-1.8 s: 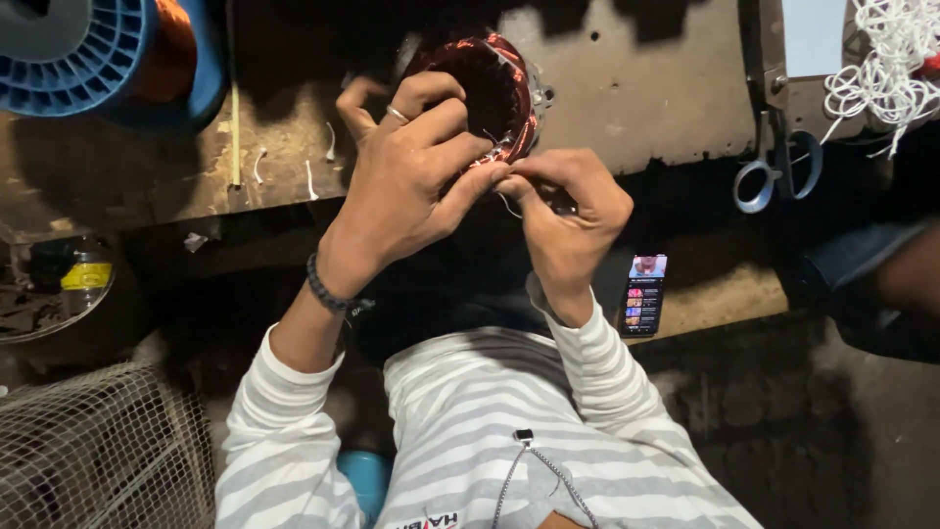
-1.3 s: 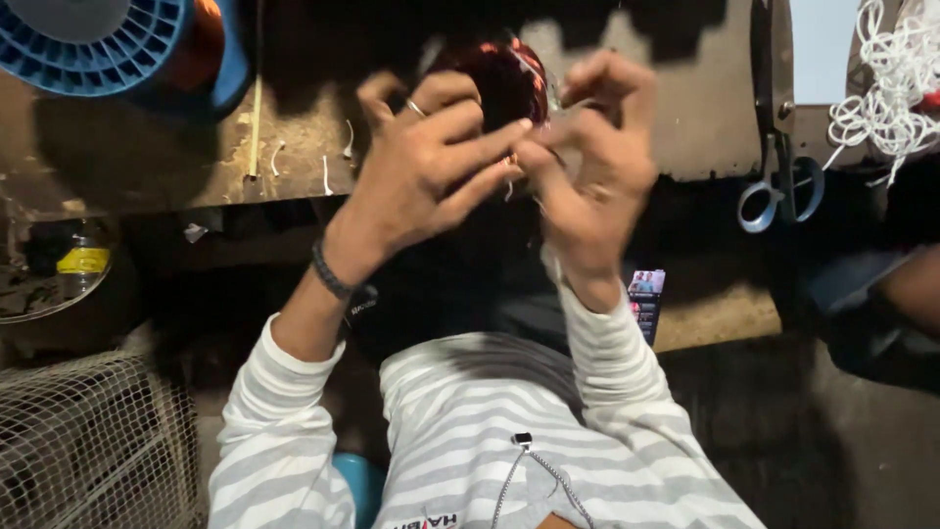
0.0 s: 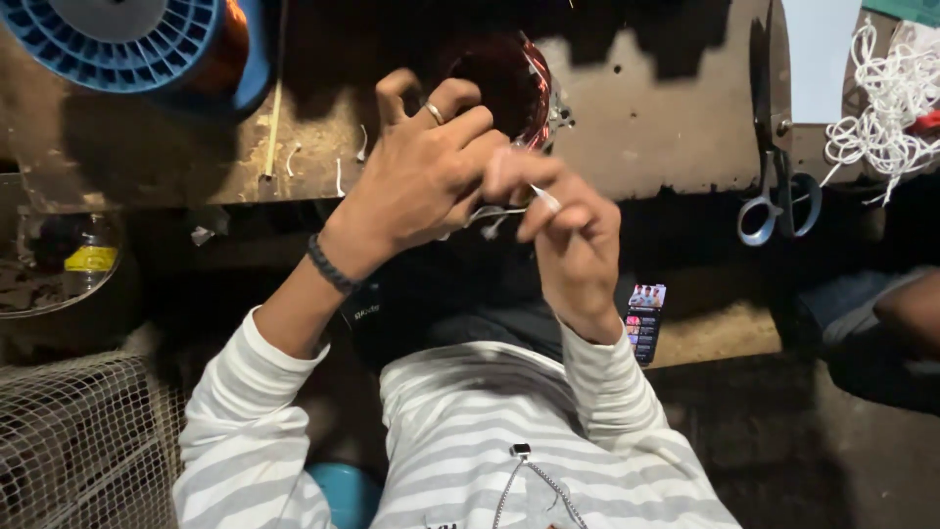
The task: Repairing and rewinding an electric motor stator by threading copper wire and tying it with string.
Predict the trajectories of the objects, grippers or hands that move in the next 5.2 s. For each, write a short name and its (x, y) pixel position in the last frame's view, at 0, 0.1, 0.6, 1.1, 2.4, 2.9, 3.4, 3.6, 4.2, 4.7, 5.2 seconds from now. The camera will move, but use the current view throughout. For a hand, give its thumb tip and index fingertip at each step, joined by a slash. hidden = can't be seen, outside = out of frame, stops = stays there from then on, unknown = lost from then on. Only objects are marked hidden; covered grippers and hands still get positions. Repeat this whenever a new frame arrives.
white lacing string with needle: (507, 210) (502, 225) (543, 233) (534, 220) (576, 278) (529, 215) (527, 207) (500, 232) (543, 264) (533, 266) (548, 268)
left hand: (505, 174)/(485, 154) (502, 171)/(483, 161) (519, 168)/(495, 165) (520, 163)/(511, 155) (515, 164)/(525, 127) (516, 166)/(517, 135) (516, 187)/(474, 169) (522, 170)/(485, 163) (512, 162)/(487, 159) (510, 163)/(490, 160) (520, 161)/(494, 156)
right hand: (526, 214)/(527, 236) (545, 204)/(565, 220) (603, 247)/(563, 229) (564, 200)/(573, 174) (703, 388)/(691, 393) (537, 239)/(522, 258) (538, 232)/(537, 257) (491, 253)/(486, 236) (635, 303)/(630, 305) (634, 297)/(622, 307) (684, 283)/(669, 274)

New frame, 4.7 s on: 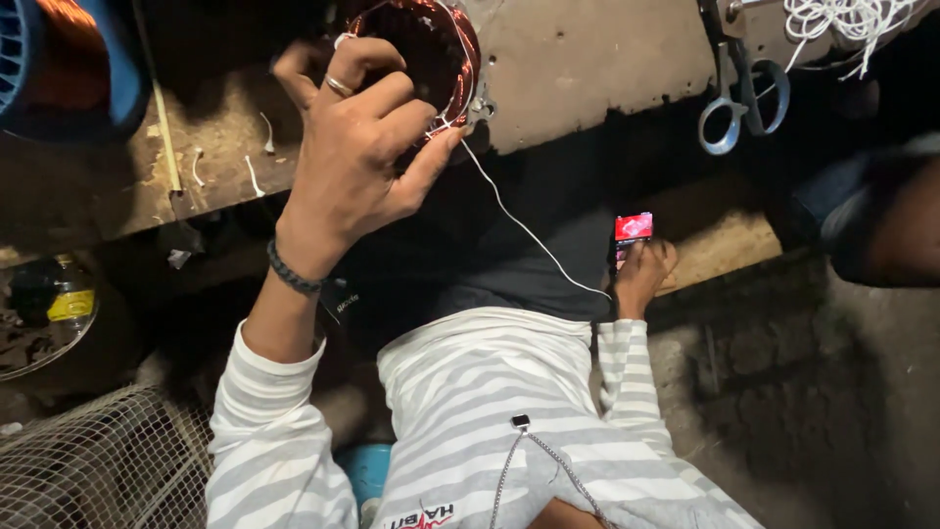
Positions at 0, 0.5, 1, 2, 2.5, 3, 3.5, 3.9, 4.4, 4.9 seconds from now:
copper-wound motor stator: (411, 65) (416, 67) (420, 71) (405, 83) (402, 85) (408, 83) (409, 74) stops
white lacing string with needle: (526, 229) (534, 232) (457, 167) (579, 189) (474, 196) (458, 228) (467, 208) (562, 145) (529, 138) (534, 141)
left hand: (445, 139)/(424, 140) (454, 136)/(426, 135) (458, 146)/(431, 139) (443, 154)/(442, 115) (432, 163)/(437, 130) (435, 146)/(392, 136) (435, 139)/(418, 145) (439, 140)/(426, 140) (443, 139)/(425, 139) (445, 135)/(426, 133)
right hand: (636, 242)/(626, 254) (680, 223)/(663, 215) (507, 166)/(521, 148) (746, 251)/(732, 268) (485, 229)/(508, 173) (479, 184)/(498, 204) (485, 237)/(482, 207) (510, 164)/(505, 144) (487, 147)/(471, 116) (466, 152)/(473, 136)

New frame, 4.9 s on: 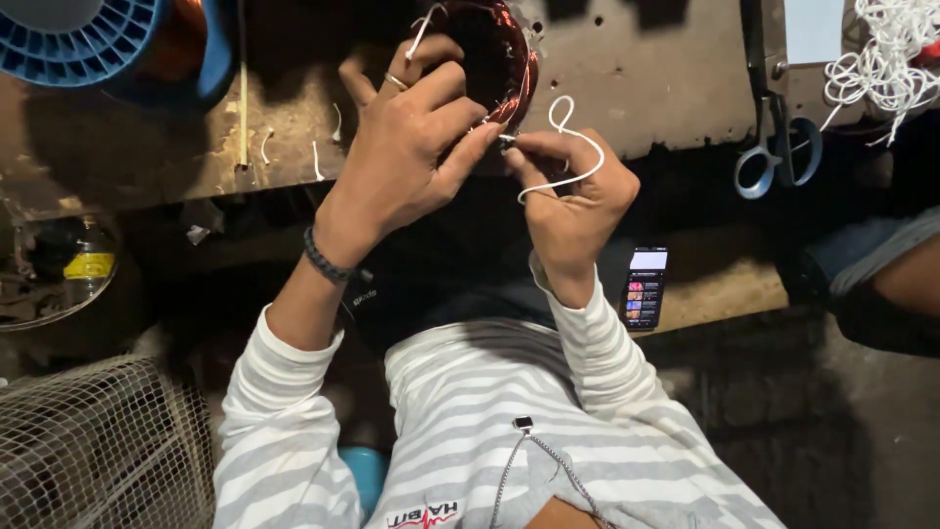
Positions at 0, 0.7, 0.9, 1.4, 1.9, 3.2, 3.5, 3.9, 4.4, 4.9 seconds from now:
white lacing string with needle: (580, 147) (582, 220) (555, 187) (518, 163) (614, 234) (505, 201) (579, 218) (533, 220) (487, 178) (485, 177)
left hand: (497, 132)/(476, 130) (494, 132)/(492, 100) (493, 136)/(492, 99) (490, 137)/(489, 98) (495, 132)/(522, 83) (512, 155)/(499, 107) (495, 136)/(483, 131) (491, 149)/(480, 142) (492, 150)/(480, 140) (491, 158)/(499, 120)
right hand: (512, 151)/(524, 135) (573, 215)/(578, 202) (637, 259)/(637, 254) (497, 87)/(511, 88) (759, 349)/(749, 361) (497, 211)/(495, 218) (622, 174)/(620, 143) (554, 171)/(563, 145) (522, 150)/(537, 145) (497, 127)/(513, 110)

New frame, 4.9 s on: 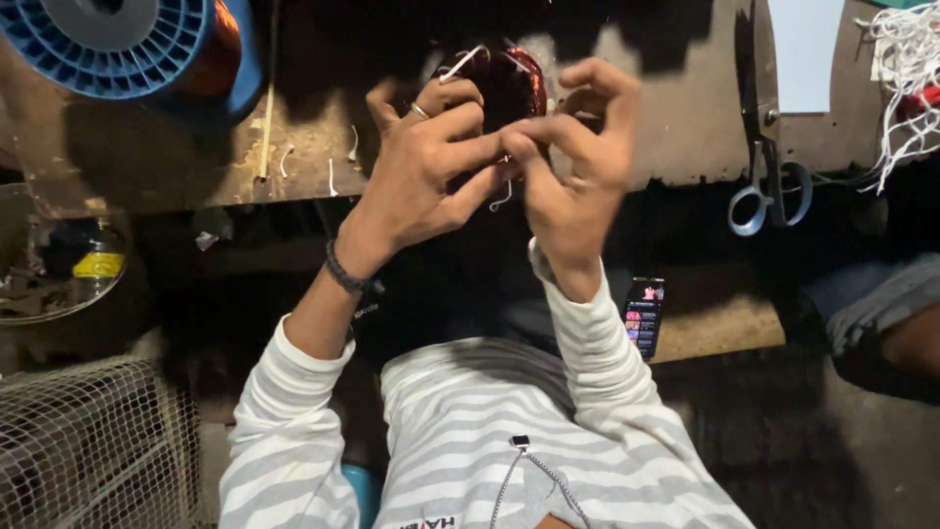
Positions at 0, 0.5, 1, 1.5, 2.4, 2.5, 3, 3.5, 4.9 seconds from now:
copper-wound motor stator: (488, 106) (481, 104) (460, 95) (463, 99) (466, 102) (466, 102) (464, 109) (473, 102) (471, 99)
white lacing string with needle: (502, 195) (571, 260) (491, 229) (501, 233) (515, 242) (517, 241) (486, 223) (494, 209) (583, 229)
left hand: (507, 178)/(516, 143) (494, 176)/(497, 153) (479, 153)/(470, 138) (477, 159)/(475, 147) (526, 211)/(526, 162) (511, 224)/(535, 179) (484, 173)/(475, 148) (495, 167)/(471, 162) (495, 166)/(496, 136)
right hand: (516, 150)/(532, 135) (684, 314)/(682, 316) (493, 225)/(487, 229) (515, 219)/(502, 240) (597, 325)/(560, 328) (591, 307)/(561, 312) (488, 253)/(487, 261) (563, 216)/(549, 163) (741, 303)/(735, 308)

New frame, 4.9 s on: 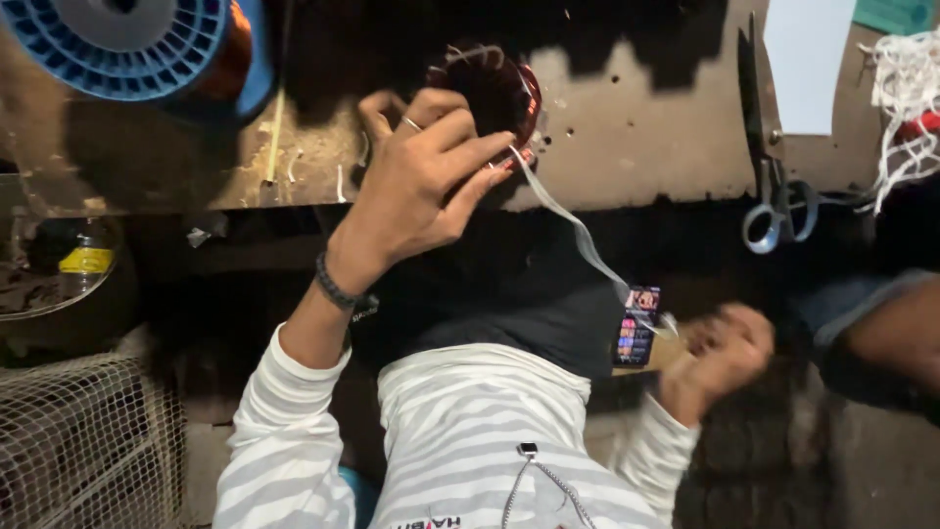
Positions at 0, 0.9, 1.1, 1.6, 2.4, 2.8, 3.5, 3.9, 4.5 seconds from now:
copper-wound motor stator: (482, 106) (495, 109) (490, 125) (496, 117) (489, 120) (500, 118) (492, 116) (491, 118) (498, 116)
white lacing string with needle: (582, 238) (506, 243) (507, 219) (550, 237) (523, 193) (566, 244) (511, 233) (498, 235) (555, 252)
left hand: (504, 173)/(507, 143) (513, 178)/(467, 162) (507, 205)/(472, 176) (518, 182)/(499, 179) (512, 188)/(510, 151) (514, 189)/(521, 151) (494, 188)/(505, 160) (499, 186)/(466, 169) (513, 176)/(491, 176)
right hand: (734, 318)/(728, 322) (562, 209)/(566, 229) (514, 232)/(508, 250) (609, 228)/(619, 198) (534, 193)/(542, 173) (723, 282)/(717, 273) (525, 251)/(539, 207) (559, 212)/(540, 235) (652, 247)/(619, 239)

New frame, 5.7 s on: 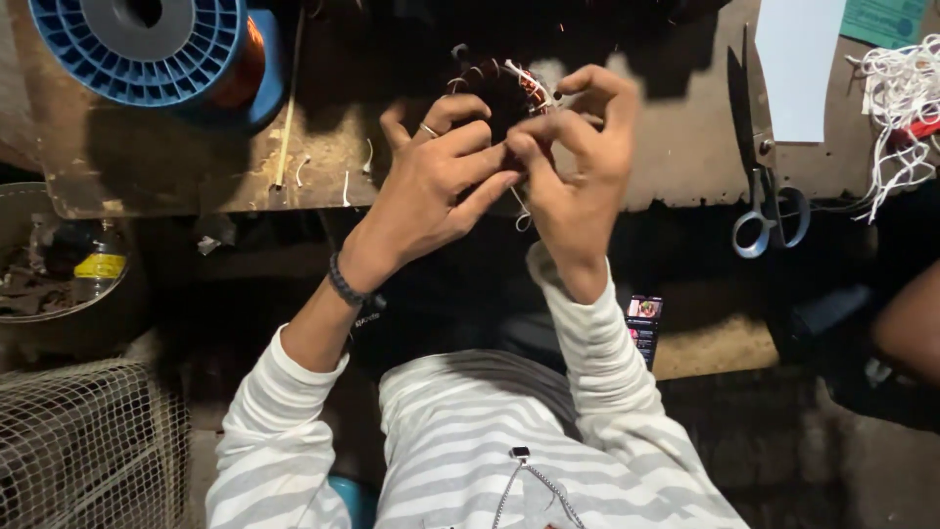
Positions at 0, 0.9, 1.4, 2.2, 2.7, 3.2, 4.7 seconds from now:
copper-wound motor stator: (501, 122) (497, 128) (498, 133) (504, 125) (503, 122) (504, 128) (504, 142)
white lacing string with needle: (523, 215) (522, 207) (529, 253) (553, 239) (523, 220) (534, 219) (521, 278)
left hand: (511, 181)/(512, 157) (515, 186)/(541, 147) (513, 198)/(545, 155) (527, 188)/(511, 178) (523, 183)/(512, 171) (527, 187)/(530, 150) (515, 206)/(485, 193)
right hand: (513, 133)/(523, 128) (544, 180)/(553, 179) (563, 221)/(574, 246) (610, 248)/(597, 206) (540, 193)/(549, 179) (583, 188)/(591, 179) (522, 243)/(520, 258)

